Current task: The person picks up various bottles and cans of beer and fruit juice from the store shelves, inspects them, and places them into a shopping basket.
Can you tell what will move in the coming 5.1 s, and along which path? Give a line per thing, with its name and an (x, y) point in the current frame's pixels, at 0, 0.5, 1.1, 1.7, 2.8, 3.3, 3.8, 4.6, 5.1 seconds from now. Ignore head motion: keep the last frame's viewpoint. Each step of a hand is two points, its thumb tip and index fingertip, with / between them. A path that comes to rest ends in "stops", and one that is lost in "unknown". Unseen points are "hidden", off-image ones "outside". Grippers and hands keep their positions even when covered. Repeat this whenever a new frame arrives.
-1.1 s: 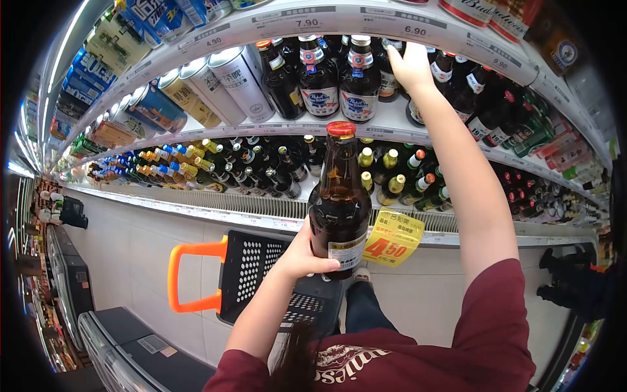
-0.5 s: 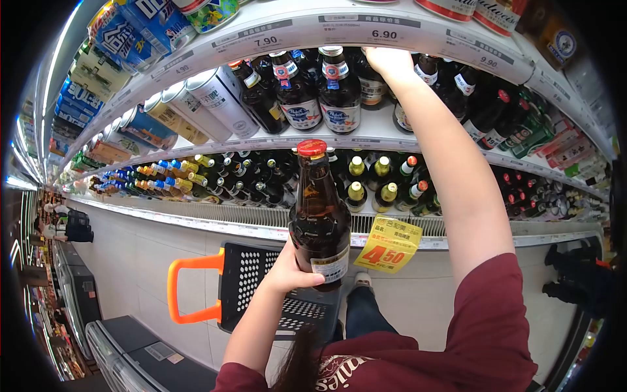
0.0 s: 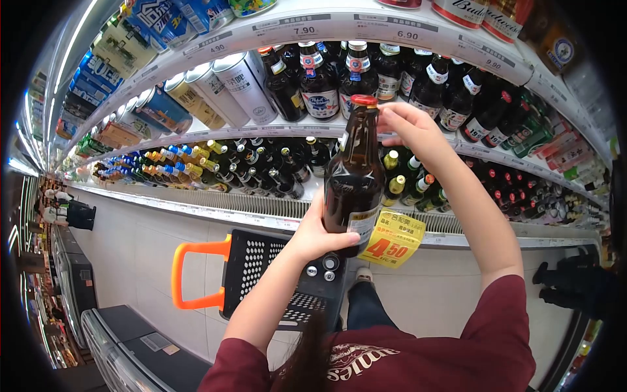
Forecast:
brown beer bottle with red cap: (354, 182) (385, 190) (398, 204) (408, 113) (397, 90) (395, 91) (403, 100) hidden hidden
left hand: (358, 238)/(341, 180) (387, 243)/(371, 184) (363, 222)/(390, 198) (403, 160)/(380, 118) (398, 127)/(375, 121) (394, 127)/(376, 124) (411, 116)/(399, 75) (422, 113)/(409, 93) (193, 305)/(186, 299)
right hand: (381, 113)/(375, 107) (378, 131)/(385, 110) (414, 151)/(417, 153) (402, 63)/(407, 66) (392, 51)/(398, 55) (382, 48)/(393, 42) (389, 54)/(402, 45) (407, 80)/(417, 66) (329, 359)/(327, 353)

